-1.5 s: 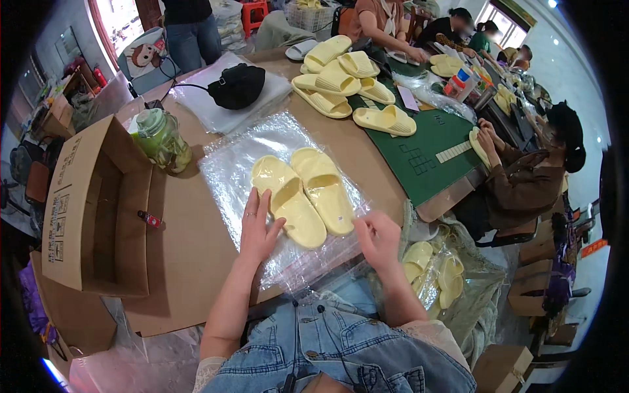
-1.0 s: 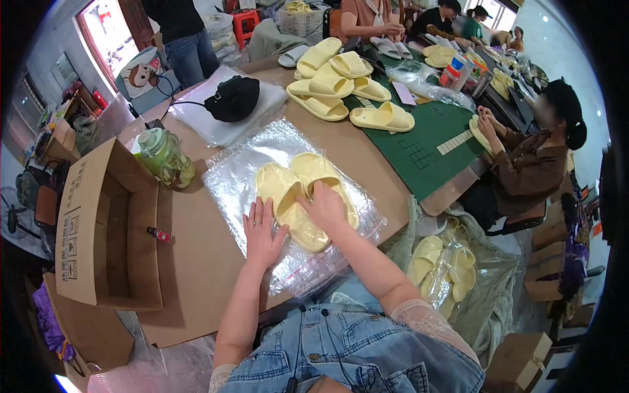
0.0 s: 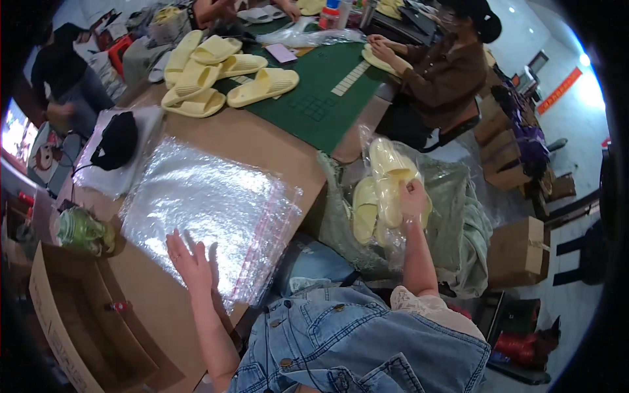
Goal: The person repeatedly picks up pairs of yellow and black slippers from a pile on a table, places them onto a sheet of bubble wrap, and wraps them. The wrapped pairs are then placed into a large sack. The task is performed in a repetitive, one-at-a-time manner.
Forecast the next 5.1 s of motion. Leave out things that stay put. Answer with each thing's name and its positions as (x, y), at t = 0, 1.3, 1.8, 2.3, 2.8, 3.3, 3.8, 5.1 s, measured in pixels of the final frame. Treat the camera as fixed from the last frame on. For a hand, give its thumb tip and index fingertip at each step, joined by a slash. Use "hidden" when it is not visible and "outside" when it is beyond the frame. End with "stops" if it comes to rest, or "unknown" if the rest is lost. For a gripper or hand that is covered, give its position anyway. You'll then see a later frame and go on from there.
bagged pair of yellow slippers: (398, 183) (372, 221) stops
pair of yellow slippers: (255, 81) (255, 81) (262, 111) (283, 138) (296, 135) (320, 139) (234, 188) (298, 189)
left hand: (196, 245)/(176, 231) (206, 245)/(182, 233) (208, 245)/(183, 235) (208, 243)/(182, 232) (210, 241)/(184, 230) (211, 240)/(184, 229) (210, 240)/(184, 230) (239, 254)/(211, 230)
right hand: (397, 183)/(404, 192) (272, 110)/(264, 97) (271, 130)/(269, 128) (256, 166)/(253, 150) (293, 159)/(296, 126) (323, 154)/(322, 122) (252, 167)/(248, 161) (303, 184)/(297, 174)

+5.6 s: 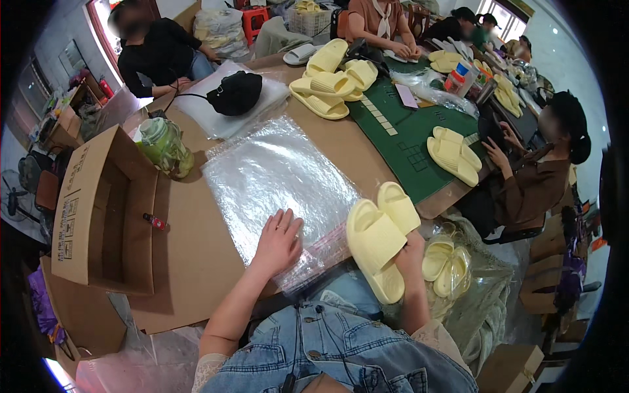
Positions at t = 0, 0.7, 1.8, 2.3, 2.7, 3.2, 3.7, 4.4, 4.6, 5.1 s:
pair of yellow slippers: (383, 236) (345, 253) (301, 201) stops
clear plastic bag: (281, 198) (284, 199) (290, 199) (286, 199) (285, 202) (288, 202) (289, 199) (287, 200) (289, 200) (296, 200)
left hand: (299, 242)/(299, 220) (312, 240)/(320, 219) (287, 225)/(274, 190) (279, 220)/(264, 190) (280, 219)/(264, 191) (274, 216)/(261, 191) (275, 217)/(260, 190) (277, 218)/(260, 190) (278, 219)/(259, 189) (267, 213)/(253, 188)
right hand: (389, 237)/(391, 223) (342, 255)/(350, 250) (292, 195)/(303, 191) (295, 203)/(305, 188) (342, 272)/(337, 264) (301, 210)/(319, 208) (295, 207)/(309, 200) (300, 203)/(313, 202) (292, 197)/(305, 197) (295, 195)/(302, 194)

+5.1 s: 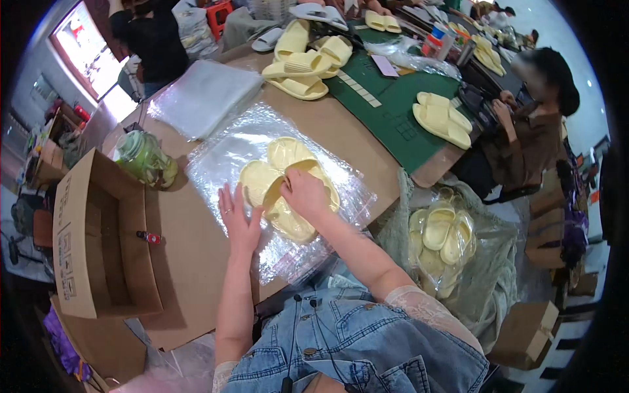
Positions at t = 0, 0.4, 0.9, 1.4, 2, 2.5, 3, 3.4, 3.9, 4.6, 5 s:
pair of yellow slippers: (289, 187) (316, 200) (470, 208) (450, 230) stops
pair of yellow slippers: (442, 119) (442, 119) (442, 119) (442, 119) (442, 119) (436, 119) (363, 142) (367, 147) (366, 148) (393, 200) (377, 209)
clear plastic bag: (285, 189) (309, 202) (464, 216) (450, 234) stops
left hand: (258, 207)/(239, 185) (242, 204)/(227, 187) (246, 206)/(230, 189) (242, 205)/(230, 190) (243, 211)/(228, 195) (252, 210)/(234, 193) (255, 209)/(236, 192) (258, 209)/(238, 191) (260, 208)/(240, 191) (304, 240)/(295, 210) (301, 230)/(289, 202)
right hand: (283, 184)/(290, 182) (312, 199)/(317, 195) (475, 199)/(481, 203) (394, 221)/(394, 220) (433, 194)/(433, 191) (421, 129)/(431, 121) (339, 168)/(344, 157) (351, 176)/(356, 168) (366, 150)/(375, 144) (402, 199)/(405, 184) (387, 210)/(390, 192)

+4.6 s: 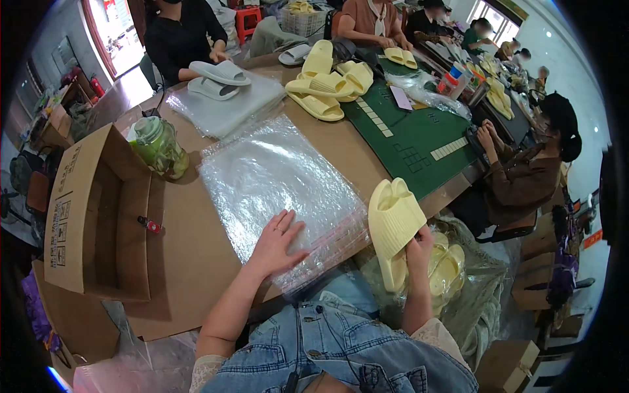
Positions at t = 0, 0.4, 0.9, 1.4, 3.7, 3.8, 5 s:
pair of yellow slippers: (395, 228) (379, 234) (353, 256) (335, 254) (301, 197) stops
left hand: (305, 253)/(301, 223) (303, 243)/(296, 214) (288, 226)/(292, 214) (298, 235)/(305, 215) (281, 226)/(269, 196) stops
right hand: (403, 228)/(408, 215) (388, 236)/(393, 219) (367, 256)/(364, 239) (331, 253)/(341, 250) (296, 210)/(303, 190) (296, 209)/(303, 190) (311, 238)/(309, 221)

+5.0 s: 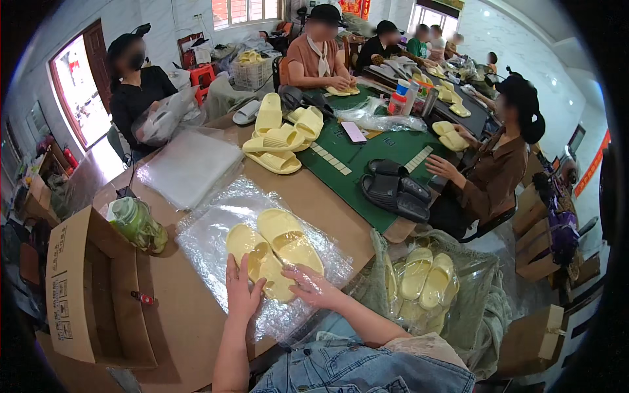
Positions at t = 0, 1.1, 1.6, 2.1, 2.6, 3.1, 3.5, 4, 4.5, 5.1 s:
pair of yellow slippers: (275, 253) (273, 252) (272, 252) (273, 252) (273, 251) (273, 252) (272, 252) (294, 264) (452, 245) (415, 263)
clear plastic bag: (265, 257) (265, 257) (265, 257) (265, 256) (265, 256) (265, 257) (265, 257) (292, 269) (448, 253) (414, 269)
right hand: (292, 288)/(286, 273) (270, 255)/(285, 245) (271, 255)/(284, 246) (272, 255)/(284, 245) (272, 255)/(284, 245) (269, 256)/(280, 246) (266, 250)/(275, 246) (292, 260)/(300, 259) (451, 241)/(458, 242) (398, 251)/(406, 247)

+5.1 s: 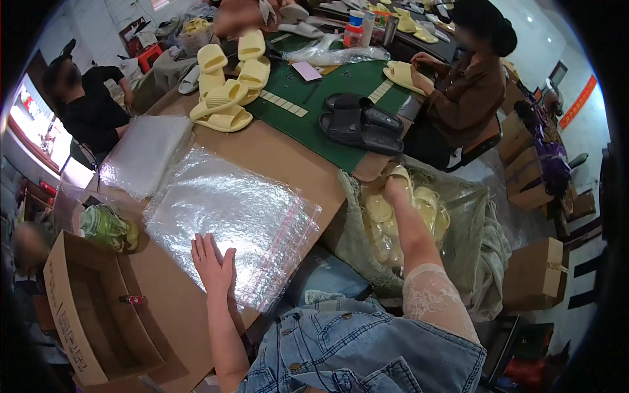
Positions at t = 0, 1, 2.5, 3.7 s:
pair of black slippers: (361, 123) (349, 130) (296, 258) (220, 220)
left hand: (231, 252)/(207, 235) (237, 252)/(212, 235) (239, 249)/(238, 233) (253, 272)/(259, 251)
right hand: (378, 188)/(386, 183) (356, 129)/(357, 120) (321, 249)/(328, 237) (218, 220)/(226, 214)

